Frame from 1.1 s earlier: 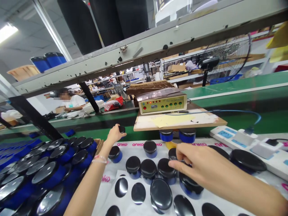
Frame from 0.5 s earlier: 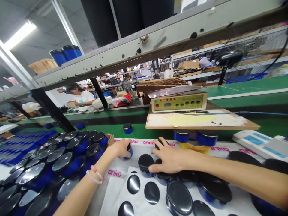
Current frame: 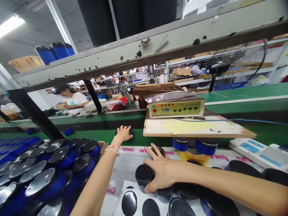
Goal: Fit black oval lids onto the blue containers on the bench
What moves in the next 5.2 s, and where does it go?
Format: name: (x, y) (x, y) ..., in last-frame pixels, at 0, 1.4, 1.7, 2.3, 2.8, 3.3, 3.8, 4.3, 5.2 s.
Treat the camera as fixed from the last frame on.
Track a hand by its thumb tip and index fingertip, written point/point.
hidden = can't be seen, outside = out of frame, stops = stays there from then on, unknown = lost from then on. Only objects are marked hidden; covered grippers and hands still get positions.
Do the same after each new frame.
blue container with black lid: (129, 133) (112, 138) (112, 138) (112, 138) hidden hidden hidden hidden hidden
pair of blue containers with black lids: (145, 175) (114, 141) (114, 141) (114, 141) (114, 141) (114, 141) (114, 141) hidden hidden
blue container with black lid: (165, 191) (157, 187) (157, 190) (118, 145) (114, 137) (112, 141) (112, 141) hidden hidden
pair of blue containers with black lids: (188, 190) (188, 190) (188, 190) (188, 190) (187, 190) (186, 190) (151, 182) (121, 135) (118, 136)
pair of blue containers with black lids: (218, 205) (218, 205) (218, 205) (218, 205) (218, 205) (218, 205) (218, 205) (218, 205) (210, 204)
left hand: (133, 133)/(132, 128) (110, 133)/(109, 129) (109, 134)/(108, 130) (105, 135)/(106, 129) (103, 135)/(104, 128) (110, 136)/(109, 129) (106, 136)/(106, 130) (105, 136)/(106, 129) (110, 135)/(110, 131)
right hand: (147, 198)/(145, 169) (158, 201)/(150, 174) (161, 207)/(147, 179) (115, 156)/(114, 139) (104, 142)/(104, 135) outside/(179, 167) (152, 199)/(154, 176) (117, 141)/(119, 131) outside/(203, 192)

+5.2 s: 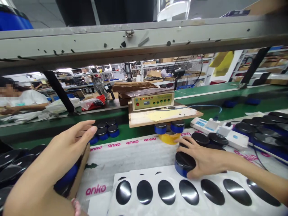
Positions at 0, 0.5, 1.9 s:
pair of blue containers with black lids: (185, 164) hidden (119, 126)
left hand: (99, 126)/(96, 124) (95, 128)/(93, 124) (104, 127)/(100, 124)

